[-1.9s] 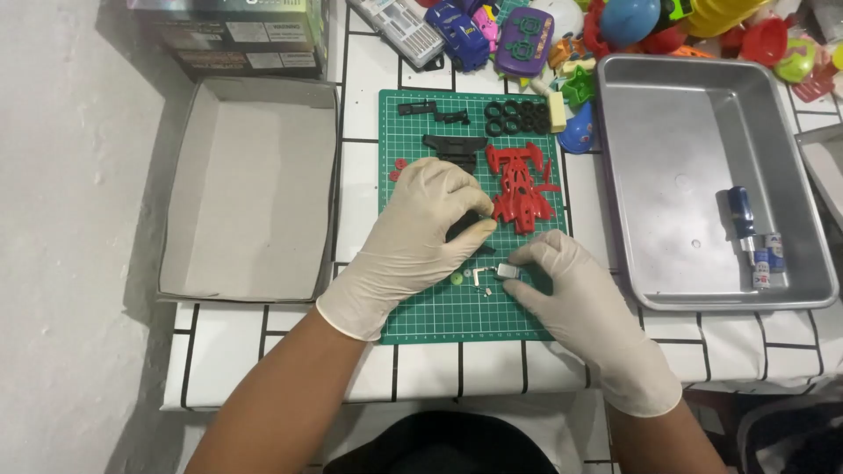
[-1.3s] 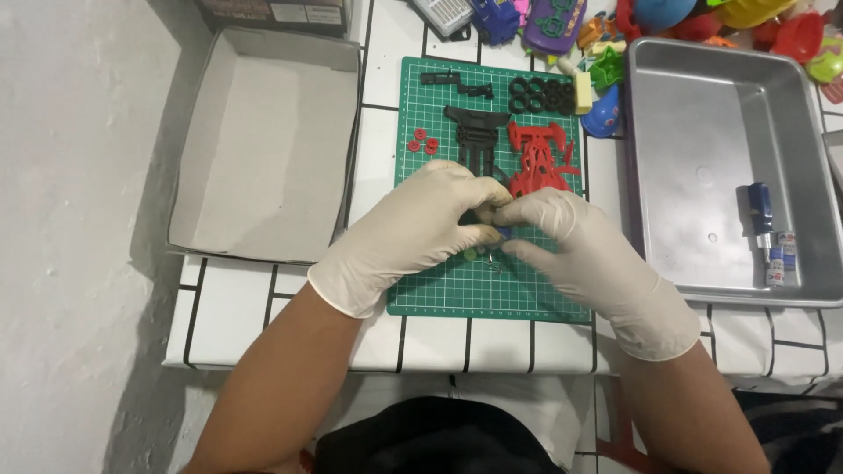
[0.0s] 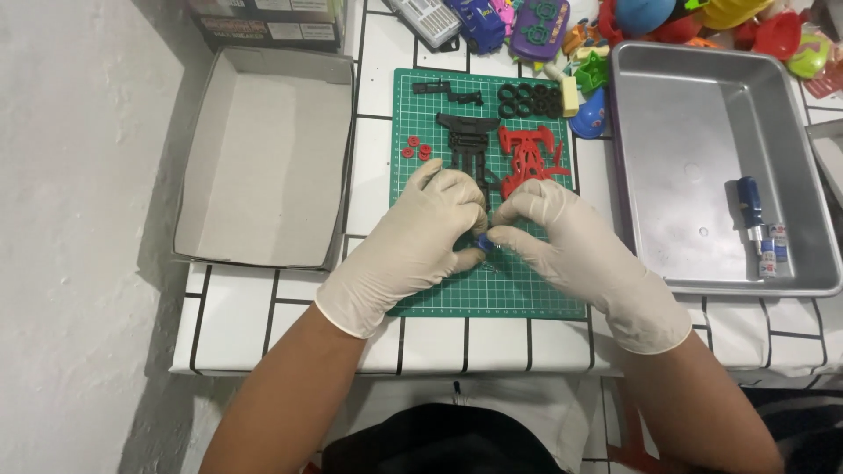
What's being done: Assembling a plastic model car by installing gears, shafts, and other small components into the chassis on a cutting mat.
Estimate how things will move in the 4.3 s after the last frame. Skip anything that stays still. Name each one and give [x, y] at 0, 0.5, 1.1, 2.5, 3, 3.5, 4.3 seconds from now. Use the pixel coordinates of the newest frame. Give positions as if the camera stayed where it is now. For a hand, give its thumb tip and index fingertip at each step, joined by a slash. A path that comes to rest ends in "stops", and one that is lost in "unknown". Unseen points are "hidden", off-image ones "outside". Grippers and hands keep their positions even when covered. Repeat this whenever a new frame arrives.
small silver motor with blue end cap: [483, 242] hidden hidden [523, 174] [504, 167] [515, 172] [532, 258]
left hand: [481, 260]/[470, 232] [486, 263]/[474, 237] [484, 261]/[471, 238] [521, 172]/[525, 185] [505, 170]/[504, 178] [527, 178]/[522, 180] [494, 179]/[488, 175]
right hand: [496, 236]/[490, 231] [482, 240]/[491, 243] [475, 252]/[487, 250] [513, 196]/[533, 176] [512, 195]/[531, 179] [546, 188]/[542, 178] [537, 254]/[516, 256]

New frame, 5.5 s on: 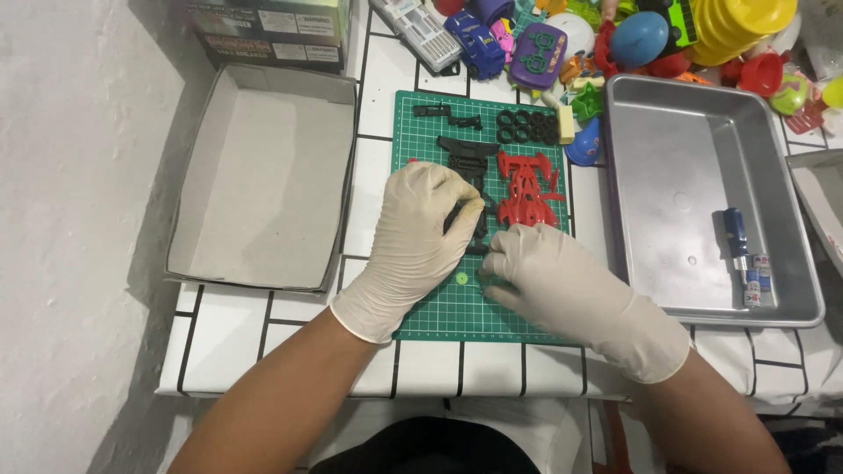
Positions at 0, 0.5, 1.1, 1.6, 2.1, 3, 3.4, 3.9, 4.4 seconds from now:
L-shaped metal contact strip: hidden hidden [510, 218] [489, 193] [497, 209] hidden hidden hidden hidden
left hand: [483, 200]/[476, 203] [490, 200]/[483, 203] [511, 222]/[508, 216] [485, 194]/[488, 184] [496, 203]/[497, 195] [464, 235]/[461, 199] stops
right hand: [492, 286]/[491, 274] [494, 281]/[490, 278] [502, 235]/[500, 243] [511, 211]/[512, 175] [500, 210]/[505, 205] [486, 217]/[477, 210] stops

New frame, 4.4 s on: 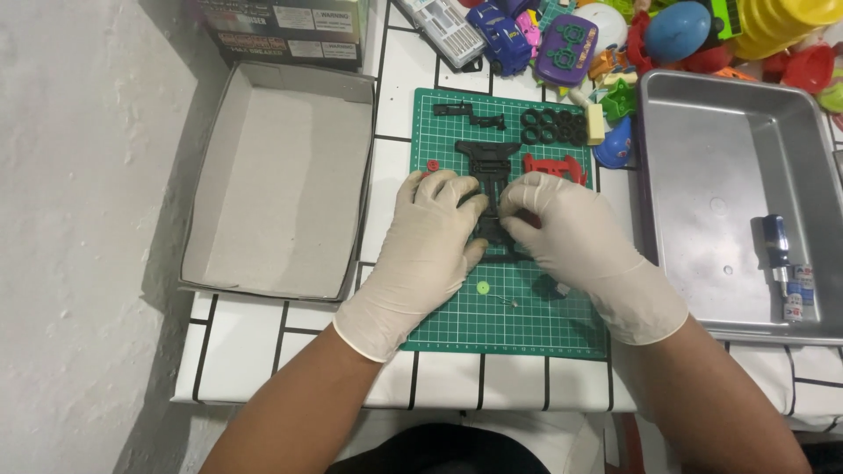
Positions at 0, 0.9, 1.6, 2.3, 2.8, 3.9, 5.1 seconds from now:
tiny metal contact clip: [514, 303] [514, 303] [514, 303] [517, 264] [519, 232] [518, 213] hidden
left hand: [483, 242]/[484, 204] [479, 241]/[483, 213] [483, 241]/[485, 213] [486, 239]/[489, 210] [529, 235]/[523, 227] [515, 220]/[516, 208] [490, 260]/[479, 207]
right hand: [513, 223]/[499, 216] [511, 231]/[497, 229] [528, 212]/[507, 198] [522, 298]/[527, 298] [522, 237]/[525, 232] [532, 207]/[528, 205] [493, 208]/[495, 213]

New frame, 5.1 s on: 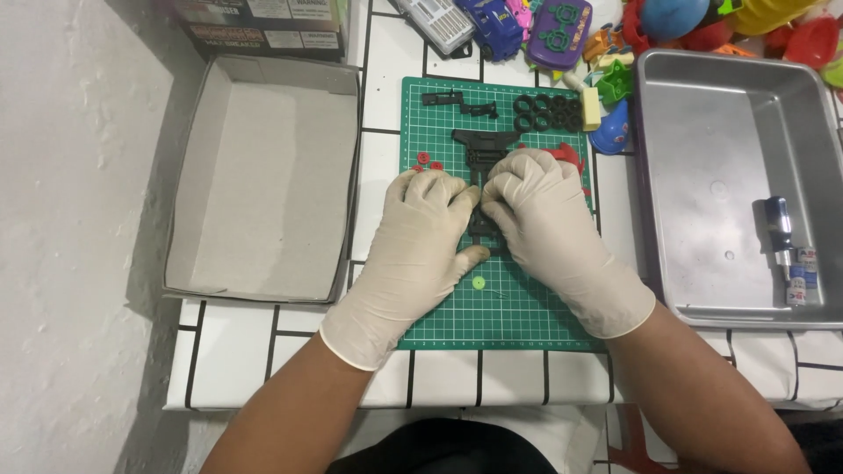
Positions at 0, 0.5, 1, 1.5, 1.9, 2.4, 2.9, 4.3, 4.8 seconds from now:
small silver motor with blue end cap: [561, 279] [561, 279] [561, 279] [561, 279] [561, 279] [561, 279] [561, 279] [561, 279] [554, 259]
left hand: [486, 254]/[473, 200] [485, 254]/[473, 197] [486, 255]/[474, 195] [486, 254]/[476, 195] [485, 254]/[485, 184] [487, 254]/[474, 196] [486, 253]/[476, 198] [497, 186]/[488, 173] [505, 208]/[511, 196]
right hand: [487, 201]/[489, 206] [486, 207]/[487, 202] [482, 212]/[484, 198] [486, 207]/[486, 203] [494, 210]/[482, 197] [505, 224]/[485, 211] [505, 223]/[481, 189] [553, 249]/[566, 262] [561, 273]/[550, 246]

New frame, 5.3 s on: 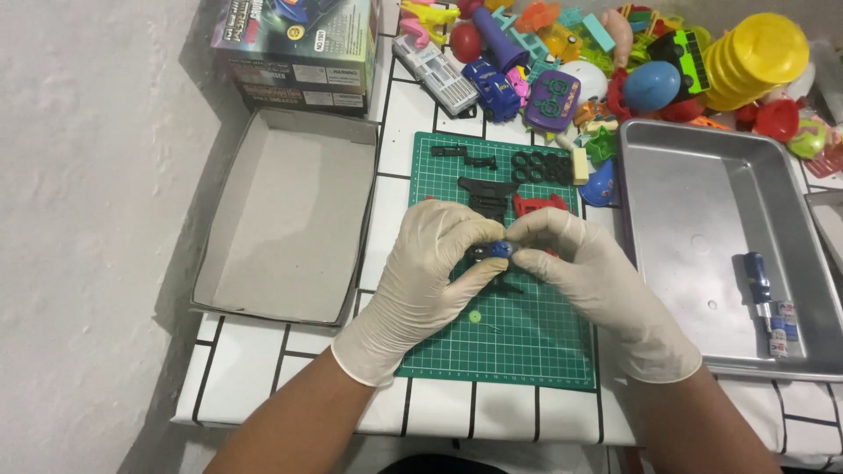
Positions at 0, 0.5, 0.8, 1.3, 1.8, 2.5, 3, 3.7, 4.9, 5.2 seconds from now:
small silver motor with blue end cap: [501, 249] [492, 237] [500, 232] [490, 254] [483, 254] [479, 258] [483, 255] stops
left hand: [508, 256]/[498, 237] [497, 249]/[486, 224] [468, 252]/[473, 204] [473, 273]/[480, 230] [471, 273]/[480, 231] [471, 276]/[477, 233] [472, 274]/[477, 233] [481, 254]/[487, 217] [490, 238]/[494, 222] [512, 249]/[501, 231]
right hand: [515, 254]/[508, 240] [491, 253]/[494, 226] [502, 244]/[507, 218] [499, 261]/[491, 243] [495, 260]/[483, 243] [496, 262]/[483, 254] [496, 260]/[489, 255] [585, 214]/[576, 219] [522, 258]/[522, 262] [516, 248]/[512, 250]

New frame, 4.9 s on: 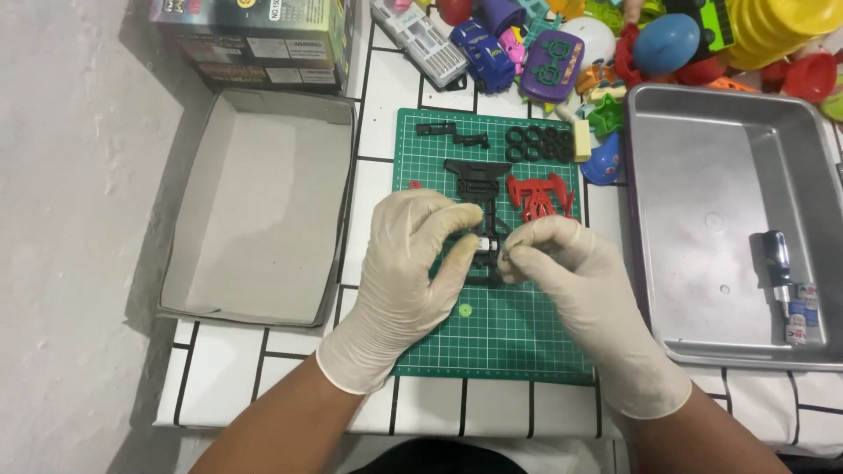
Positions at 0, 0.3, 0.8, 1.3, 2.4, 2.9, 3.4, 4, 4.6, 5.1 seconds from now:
left hand: [472, 232]/[475, 215] [496, 245]/[484, 224] [440, 214]/[439, 190] [474, 234]/[466, 196] [491, 265]/[471, 210] [490, 267]/[469, 213] [490, 270]/[469, 220] [486, 270]/[467, 218] stops
right hand: [512, 251]/[511, 254] [505, 239]/[501, 241] [492, 313]/[516, 329] [522, 162]/[505, 146] [496, 149]/[478, 140] [492, 147]/[476, 141] [505, 146]/[489, 136] [491, 154]/[483, 150] [488, 184]/[484, 183] [483, 184]/[478, 186]

